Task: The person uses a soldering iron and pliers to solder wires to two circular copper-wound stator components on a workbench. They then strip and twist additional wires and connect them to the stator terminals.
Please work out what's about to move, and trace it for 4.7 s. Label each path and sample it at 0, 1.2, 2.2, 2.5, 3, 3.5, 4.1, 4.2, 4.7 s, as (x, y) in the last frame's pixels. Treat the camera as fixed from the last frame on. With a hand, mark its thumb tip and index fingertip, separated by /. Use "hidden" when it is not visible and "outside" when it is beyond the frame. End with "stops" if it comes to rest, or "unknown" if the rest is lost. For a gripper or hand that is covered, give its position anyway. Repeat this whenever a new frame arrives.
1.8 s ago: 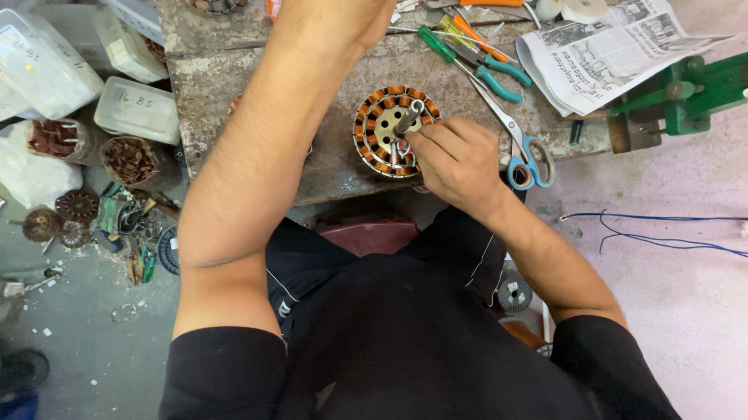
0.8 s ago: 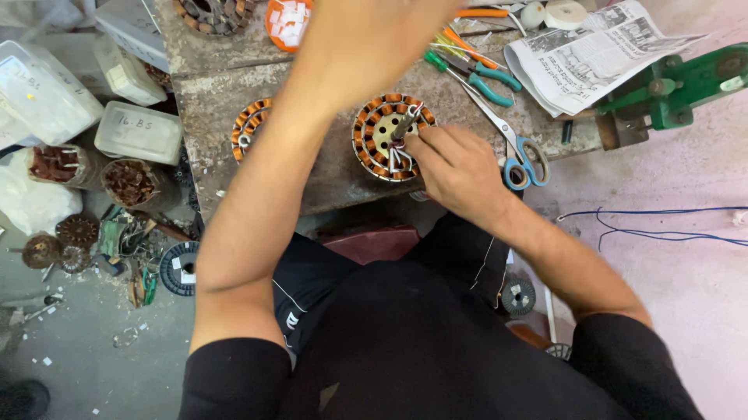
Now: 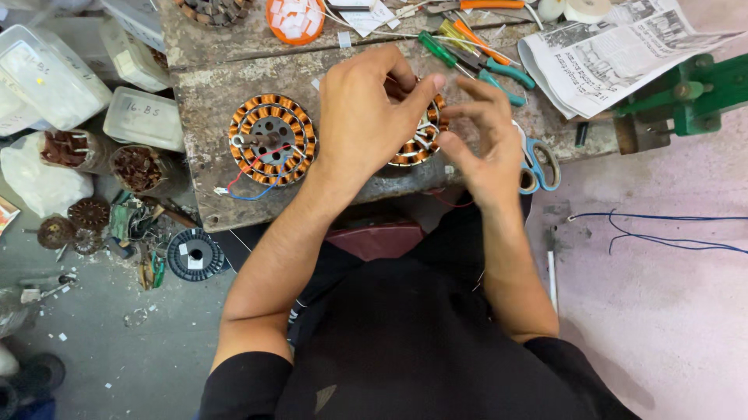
copper-wound stator with brass-coloured hub: (406, 124) (413, 125) (420, 127) (416, 129) (416, 131) (421, 125) (411, 127) (408, 124) (406, 132)
left hand: (437, 76)/(407, 85) (448, 81)/(429, 72) (436, 70)/(429, 63) (436, 68)/(426, 62) (433, 74)/(423, 71) (447, 76)/(445, 72) (441, 61)/(441, 91) (442, 62)/(439, 95) (446, 79)/(441, 103)
right hand: (430, 138)/(442, 108) (403, 119)/(422, 115) (403, 121)/(416, 113) (412, 126)/(417, 117) (416, 148)/(418, 131) (451, 88)/(465, 62) (466, 72)/(469, 62) (479, 71)/(472, 58) (534, 19)/outside

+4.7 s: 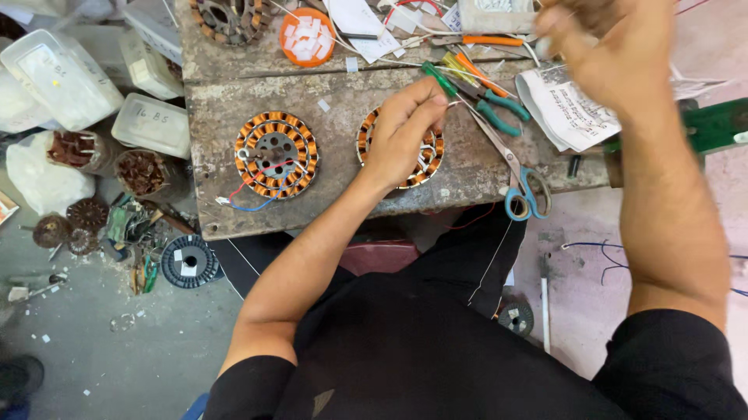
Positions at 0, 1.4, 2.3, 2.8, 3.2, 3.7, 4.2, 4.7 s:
copper-wound stator with brass-coloured hub: (400, 146) (403, 153) (392, 148) (335, 77) (324, 83) stops
copper-wound stator with grey hub and red and blue leads: (276, 154) (276, 154) (276, 154) (276, 154) (285, 150) (399, 159) (395, 159) (384, 163)
left hand: (442, 98)/(436, 121) (434, 96)/(435, 104) (391, 148)/(379, 152) (284, 151)/(263, 135) (287, 148)/(267, 145) (415, 154)/(407, 132) (312, 165)/(319, 136) (330, 174)/(318, 125)

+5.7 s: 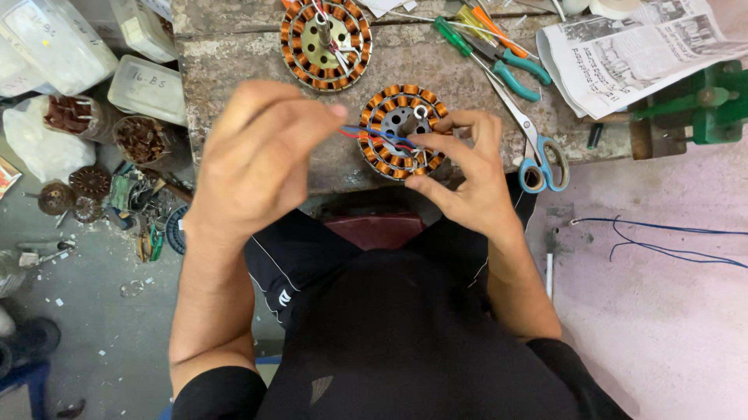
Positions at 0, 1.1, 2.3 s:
left hand: (320, 128)/(342, 101) (412, 158)/(410, 137) (411, 161)/(421, 145)
right hand: (411, 174)/(421, 138) (419, 157)/(430, 143) (418, 156)/(427, 148)

